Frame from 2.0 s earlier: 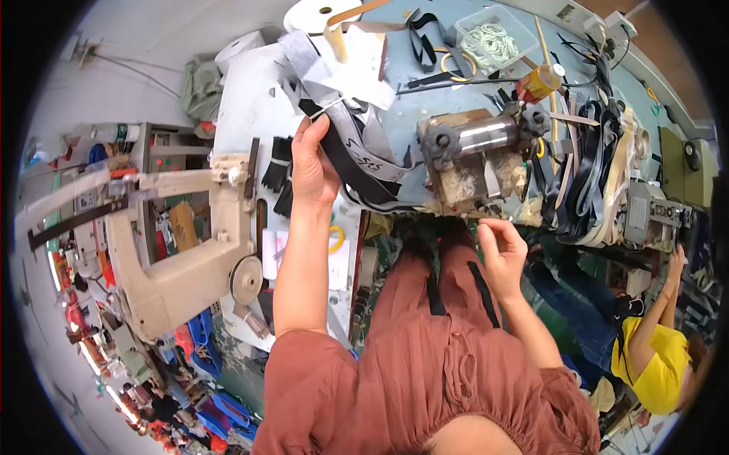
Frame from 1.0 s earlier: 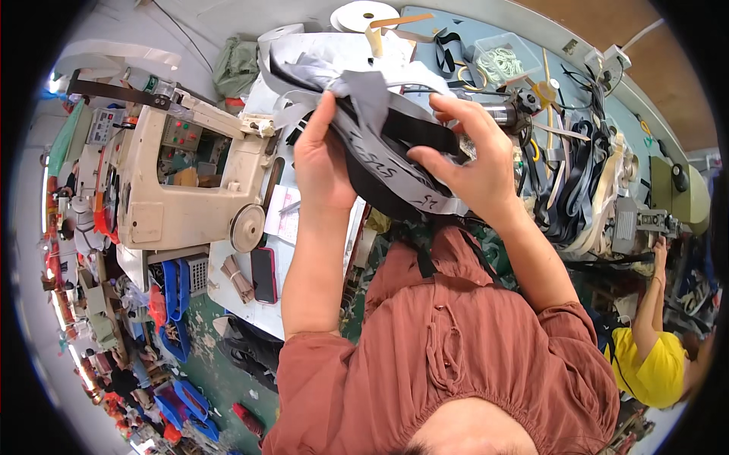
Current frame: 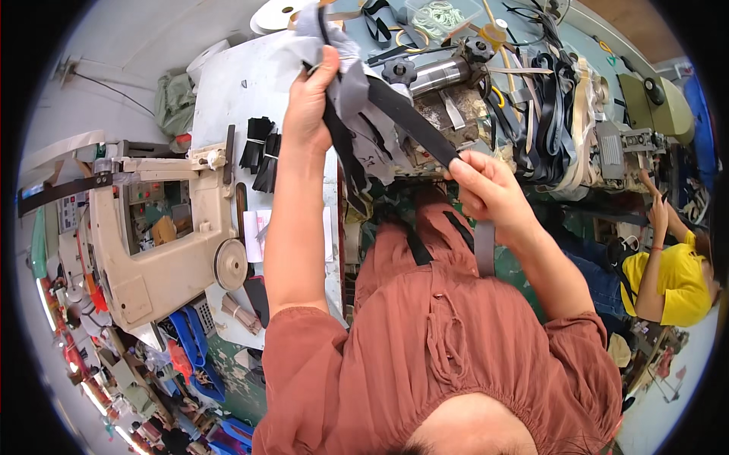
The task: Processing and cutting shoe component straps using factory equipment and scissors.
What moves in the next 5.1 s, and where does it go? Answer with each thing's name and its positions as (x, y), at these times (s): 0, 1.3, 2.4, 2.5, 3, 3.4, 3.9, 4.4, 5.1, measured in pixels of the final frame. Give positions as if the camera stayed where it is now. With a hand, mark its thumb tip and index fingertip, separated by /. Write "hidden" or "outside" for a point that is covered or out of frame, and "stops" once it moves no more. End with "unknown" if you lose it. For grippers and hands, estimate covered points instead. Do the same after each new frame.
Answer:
bundle of grey and black straps: (347, 102) (302, 124) (335, 91) stops
black and grey layered strap: (427, 134) (387, 85) (310, 171) (313, 170) (224, 191) (370, 235) (343, 202) (402, 197) (308, 212)
left hand: (330, 51)/(342, 53) (265, 78)/(266, 74) (205, 137)/(218, 119) (190, 145)/(197, 127) (98, 147)/(107, 116) (156, 321)/(148, 289) (381, 216)/(359, 186) (406, 212)/(423, 197) (227, 186)/(241, 173)
right hand: (455, 164)/(450, 177) (406, 96)/(389, 104) (494, 141)/(481, 154) (485, 162)/(477, 169) (490, 251)/(487, 243) (449, 145)/(380, 133) (381, 229)/(377, 188) (437, 205)/(429, 190) (489, 252)/(487, 245)

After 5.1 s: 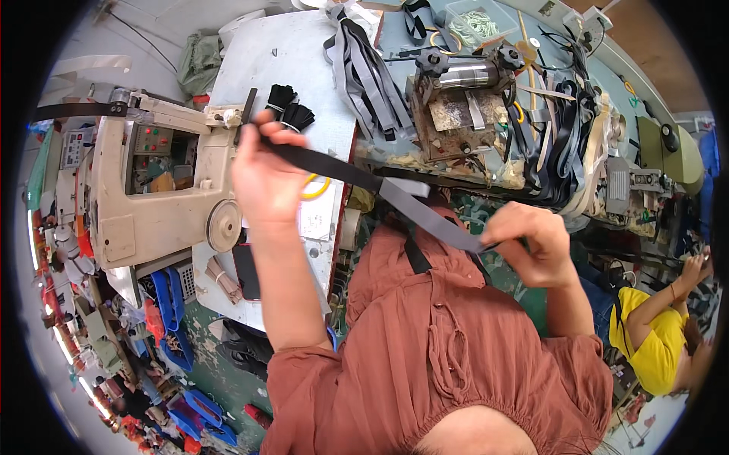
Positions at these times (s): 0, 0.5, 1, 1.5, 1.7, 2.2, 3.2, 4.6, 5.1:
black and grey layered strap: (325, 166) (456, 152) (456, 147) (313, 148) (253, 150) (466, 154) (461, 99) (407, 188) (444, 183)
scissors with green and yellow handles: (516, 111) (516, 111) (516, 111) (516, 111) (516, 111) (516, 111) (516, 111) (500, 101) (511, 109)
left hand: (246, 130)/(263, 119) (448, 147)/(472, 137) (443, 154)/(468, 154) (207, 119)/(216, 111) (166, 137)/(174, 124) (459, 134)/(484, 150) (460, 83)/(470, 78) (394, 186)/(393, 171) (419, 179)/(418, 174)
right hand: (496, 244)/(496, 234) (483, 184)/(482, 170) (475, 160)/(472, 144) (485, 263)/(477, 254) (502, 252)/(498, 246) (486, 140)/(480, 128) (473, 133)/(474, 118) (522, 116)/(522, 109) (509, 116)/(512, 118)

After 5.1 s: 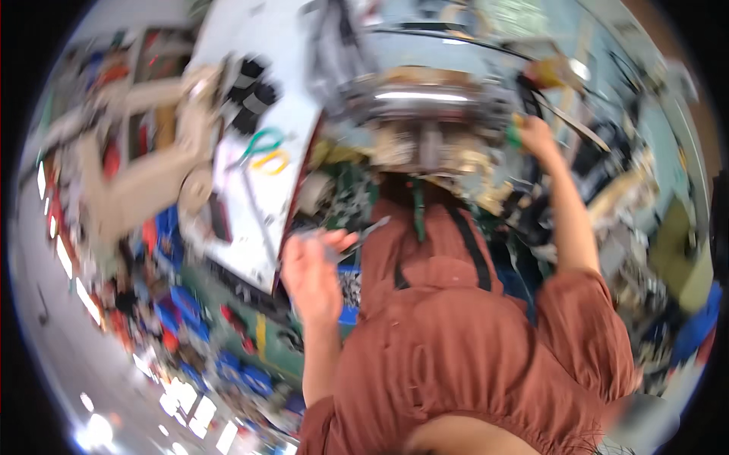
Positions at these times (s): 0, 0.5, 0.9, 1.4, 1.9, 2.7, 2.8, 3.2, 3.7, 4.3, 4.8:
black and grey layered strap: (339, 248) (310, 214) (271, 198) (265, 223) (264, 233) (276, 265) (274, 268) (278, 258) (268, 306) (261, 301) (291, 302)
scissors with green and yellow handles: (518, 127) (549, 217) (336, 180) (272, 144) (295, 247) (302, 287) (304, 286) (303, 280) (266, 311) (289, 320) (315, 313)
left hand: (310, 244)/(317, 232) (302, 215)/(310, 211) (269, 203)/(268, 202) (263, 222)/(268, 216) (260, 232)/(263, 227) (269, 261)/(271, 257) (269, 263)/(271, 259) (272, 253)/(273, 252) (259, 298)/(261, 288) (252, 292)/(253, 283) (285, 289)/(289, 283)
right hand: (513, 133)/(519, 135) (537, 217)/(546, 216) (344, 187)/(344, 170) (282, 149)/(284, 133) (285, 266)/(320, 243) (292, 307)/(325, 278) (295, 305)/(328, 280) (298, 271)/(305, 263) (269, 307)/(278, 291) (293, 347)/(309, 285) (310, 333)/(340, 295)

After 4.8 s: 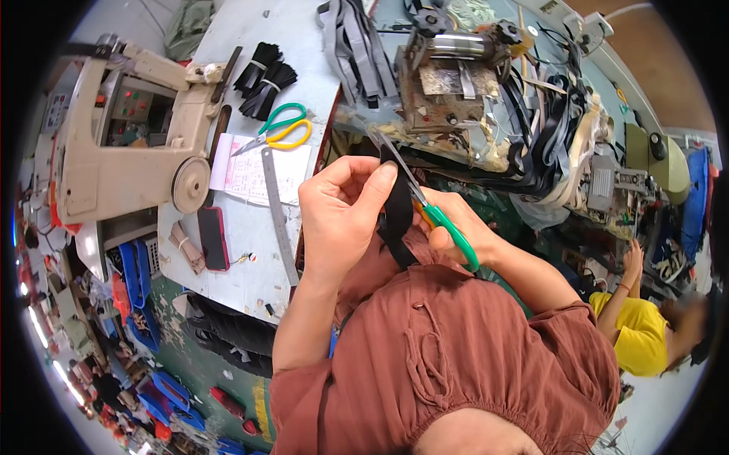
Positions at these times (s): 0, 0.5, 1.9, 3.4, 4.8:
black and grey layered strap: (398, 199) (397, 170) (397, 196) (427, 147) (431, 196)
scissors with green and yellow handles: (431, 210) (494, 149) (500, 128) stops
left hand: (394, 171)/(392, 170) (376, 156)/(380, 156) (380, 175)/(383, 174) (415, 137)/(439, 145) (427, 215)/(420, 186)
right hand: (432, 240)/(427, 221) (485, 162)/(496, 157) unknown

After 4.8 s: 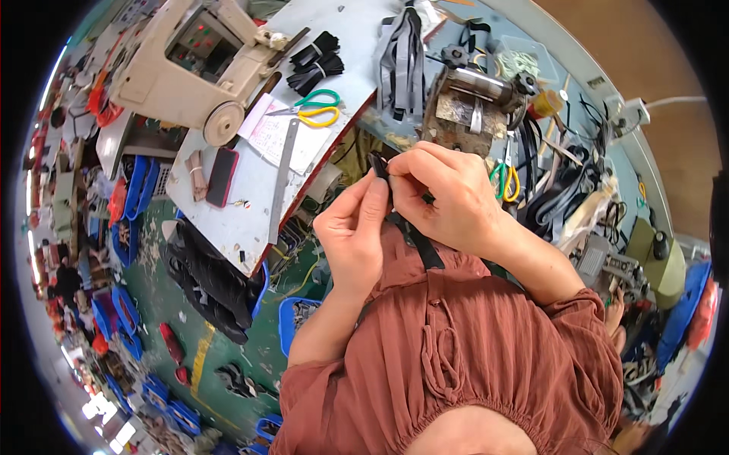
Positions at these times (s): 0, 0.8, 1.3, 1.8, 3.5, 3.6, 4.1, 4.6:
black and grey layered strap: (382, 173) (392, 166) (519, 174) (508, 184) (465, 175) (465, 182) (462, 178) (466, 176)
short grey strip: (476, 116) (476, 116) (476, 116) (476, 113) (471, 158) (469, 166) (465, 163) (450, 168)
left hand: (375, 188)/(380, 167) (390, 174)/(389, 156) (230, 132)/(238, 129) (473, 130)/(464, 134) (458, 191)/(453, 188) (452, 197)/(447, 197) (452, 193)/(446, 188) (462, 186)/(458, 194)
right hand: (401, 182)/(403, 172) (400, 180)/(403, 167) (578, 191)/(577, 184) (518, 185)/(518, 179) (484, 158)/(473, 169) (491, 155)/(477, 159) (487, 150)/(474, 160) (486, 143)/(478, 156)

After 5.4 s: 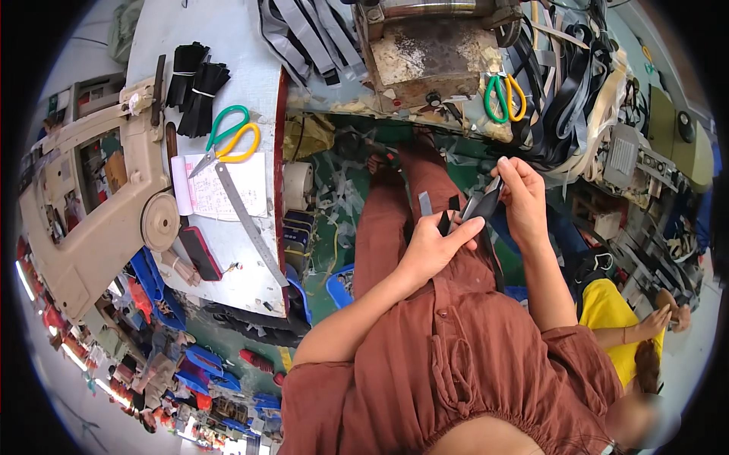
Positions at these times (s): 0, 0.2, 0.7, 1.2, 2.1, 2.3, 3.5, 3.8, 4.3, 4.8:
black and grey layered strap: (482, 205) (483, 201) (487, 203) (491, 193) (436, 182) (444, 168) (432, 85) (439, 134) (433, 113) (423, 57)
short grey strip: (426, 204) (420, 205) (436, 204) (428, 210) (412, 223) (421, 209) (402, 108) (413, 162) (409, 142) (403, 87)
left hand: (478, 223)/(472, 237) (478, 219)/(475, 228) (482, 220)/(477, 231) (483, 207)/(483, 212) (439, 204)/(451, 202) (444, 187)/(457, 186) (436, 92)/(441, 104) (441, 144)/(450, 146) (437, 122)/(444, 126) (436, 65)/(444, 84)
right hand: (504, 162)/(496, 177) (504, 157)/(496, 172) (508, 161)/(500, 176) (514, 141)/(499, 152) (431, 103)/(429, 120) (454, 123)/(448, 136) outside outside outside (536, 102)/(538, 92)

